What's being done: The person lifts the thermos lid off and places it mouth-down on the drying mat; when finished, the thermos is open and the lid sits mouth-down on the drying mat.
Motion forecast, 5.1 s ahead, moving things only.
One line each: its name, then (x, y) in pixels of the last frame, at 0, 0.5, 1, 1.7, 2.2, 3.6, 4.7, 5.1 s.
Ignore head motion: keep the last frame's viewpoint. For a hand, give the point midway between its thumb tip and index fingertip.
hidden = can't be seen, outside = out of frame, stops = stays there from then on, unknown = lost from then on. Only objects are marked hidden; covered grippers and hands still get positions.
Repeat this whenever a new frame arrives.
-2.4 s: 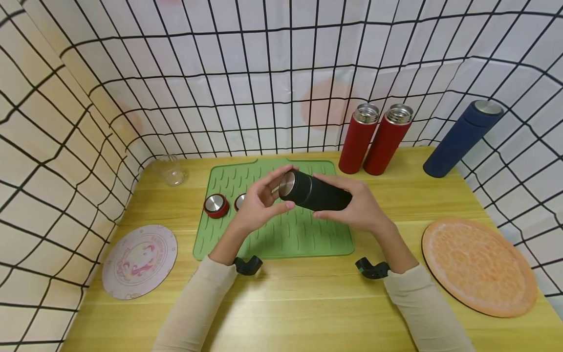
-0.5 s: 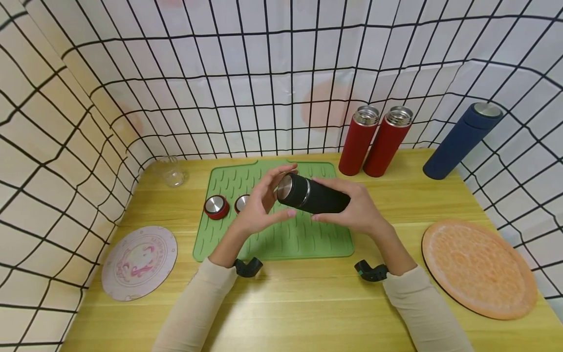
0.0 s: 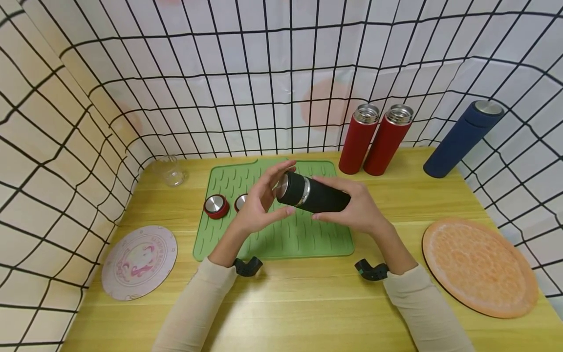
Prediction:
black thermos body: (327, 198) (325, 195) (346, 173) (391, 162) (424, 154) (416, 143) stops
black thermos lid with steel top: (290, 188) (287, 183) (279, 181) (268, 190) (274, 199) (278, 204) stops
blue thermos body: (457, 146) (457, 146) (457, 146) (457, 146) (457, 146) (457, 146) (454, 149) (459, 157)
left hand: (297, 183) (293, 181) (285, 180) (277, 187) (283, 195) (291, 198) (280, 191) (286, 194)
right hand: (317, 197) (318, 195) (346, 174) (402, 152) (437, 139) (436, 134) (467, 133) (468, 138)

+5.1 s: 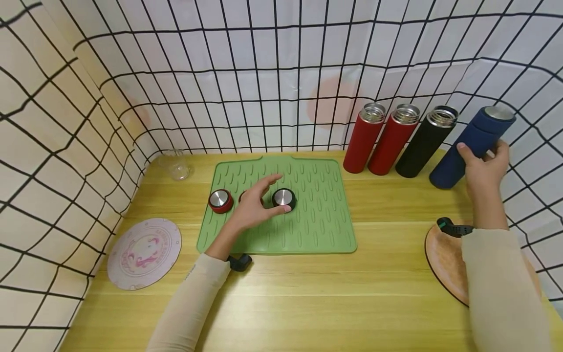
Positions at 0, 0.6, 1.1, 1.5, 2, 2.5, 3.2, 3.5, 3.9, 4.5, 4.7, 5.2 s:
blue thermos body: (465, 154) (420, 179) (358, 193) (340, 201) (331, 211) (324, 217) (325, 204) (322, 202) (328, 203) (332, 211) (329, 203) (333, 209)
blue thermos lid with steel top: (495, 119) (431, 138) (346, 158) (316, 172) (300, 186) (294, 188) (294, 178) (292, 177) (293, 182) (294, 187) (295, 181) (298, 190)
left hand: (291, 191) (299, 188) (305, 184) (303, 181) (304, 183) (303, 184) (301, 175) (300, 174) (301, 178) (300, 186) (298, 179) (299, 189)
right hand: (475, 139) (426, 162) (359, 176) (335, 186) (323, 198) (318, 202) (317, 195) (315, 192) (317, 197) (322, 200) (320, 195) (323, 201)

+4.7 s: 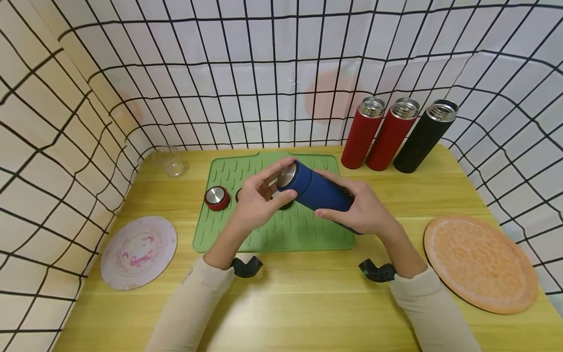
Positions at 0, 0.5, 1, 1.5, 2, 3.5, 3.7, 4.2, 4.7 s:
blue thermos body: (330, 200) (334, 207) (336, 191) stops

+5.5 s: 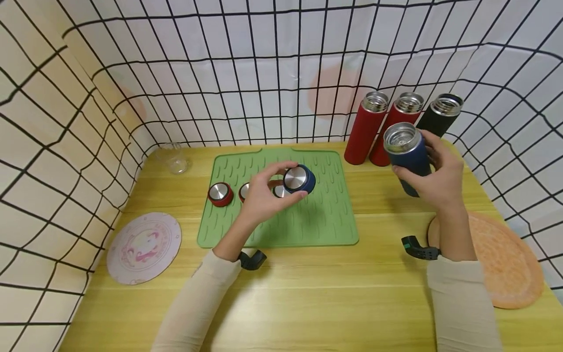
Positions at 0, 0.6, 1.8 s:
blue thermos body: (409, 158) (458, 145) (464, 136)
blue thermos lid with steel top: (299, 180) (310, 186) (321, 194)
left hand: (305, 179) (319, 185) (327, 190)
right hand: (407, 149) (464, 133) (475, 121)

